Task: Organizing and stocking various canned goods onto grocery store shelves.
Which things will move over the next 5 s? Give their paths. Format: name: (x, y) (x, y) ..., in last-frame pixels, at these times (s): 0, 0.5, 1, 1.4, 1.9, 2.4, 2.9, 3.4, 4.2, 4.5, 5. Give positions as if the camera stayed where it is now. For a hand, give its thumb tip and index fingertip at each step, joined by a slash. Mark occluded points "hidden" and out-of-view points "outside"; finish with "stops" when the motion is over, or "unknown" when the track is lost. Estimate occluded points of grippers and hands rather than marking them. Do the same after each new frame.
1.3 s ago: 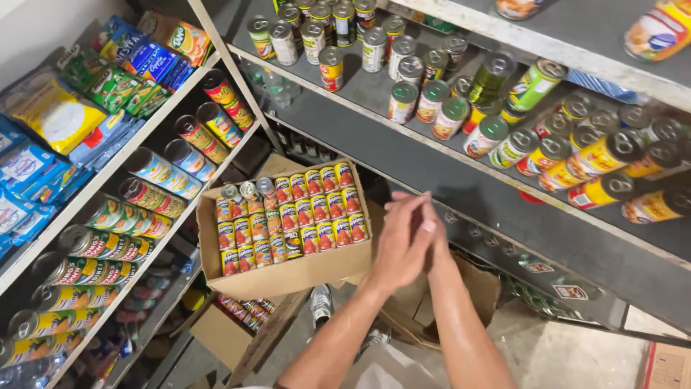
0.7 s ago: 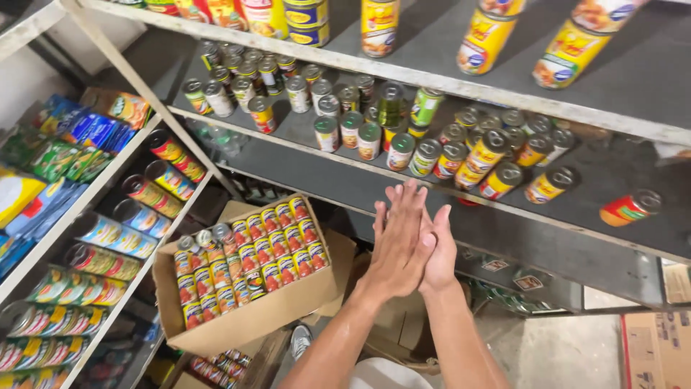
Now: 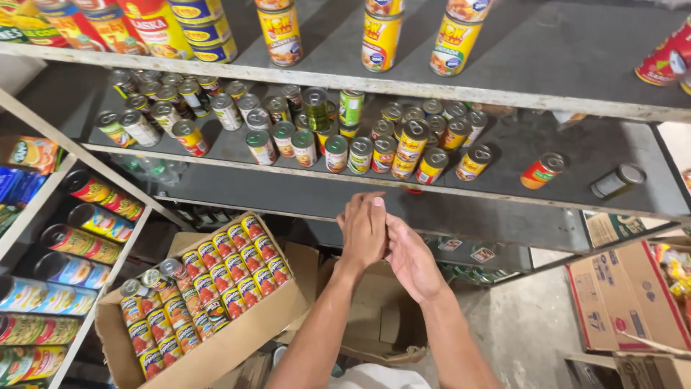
red Family's sardine can: hidden hidden hidden outside outside outside outside outside (278, 310) (122, 382) (119, 328)
red Family's sardine can: hidden hidden hidden outside outside outside outside outside (347, 265) (186, 318) (120, 271)
left hand: (378, 203)/(382, 195) (428, 198)/(433, 204) (537, 177)/(539, 179) outside outside outside outside outside (268, 317)/(265, 290) outside/(97, 364) (113, 329)/(112, 311)
right hand: (404, 227)/(374, 213) (433, 215)/(419, 204) (534, 186)/(515, 185) outside outside outside outside outside (384, 243)/(299, 261) (185, 312)/(149, 309) (114, 268)/(106, 266)

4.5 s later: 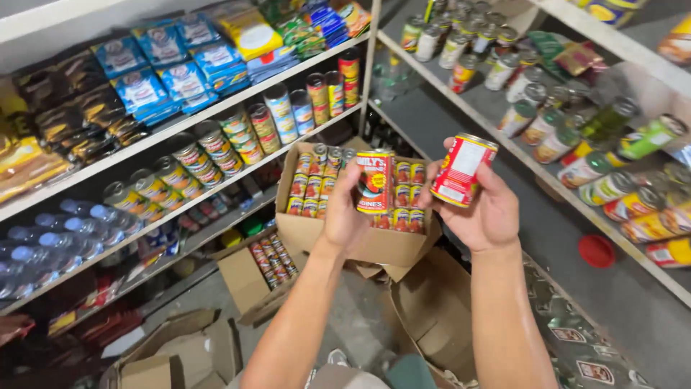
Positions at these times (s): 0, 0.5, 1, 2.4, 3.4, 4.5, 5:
red Family's sardine can: (373, 183) (343, 153) (335, 148) (295, 143) (306, 148) (304, 142) (304, 142)
red Family's sardine can: (463, 171) (373, 117) (347, 129) (307, 142) (346, 159) stops
left hand: (353, 167)/(377, 158) (351, 152)/(348, 142) (343, 149)/(337, 145) (300, 151)/(290, 138) (311, 160)/(301, 143) (329, 193)/(328, 180) (328, 178)/(327, 187)
right hand: (491, 163)/(449, 145) (378, 114)/(369, 109) (344, 136)/(350, 131) (307, 153)/(308, 132) (344, 169)/(358, 149) (345, 170)/(357, 158) (348, 173)/(362, 161)

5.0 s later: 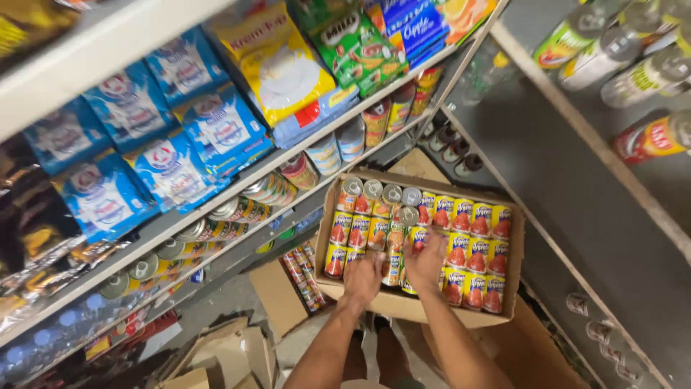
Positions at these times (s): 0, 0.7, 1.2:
left hand: (382, 255)/(377, 260) (420, 273)/(428, 240) (416, 273)/(440, 259)
right hand: (406, 242)/(428, 227) (463, 262)/(404, 250) (428, 317)/(427, 276)

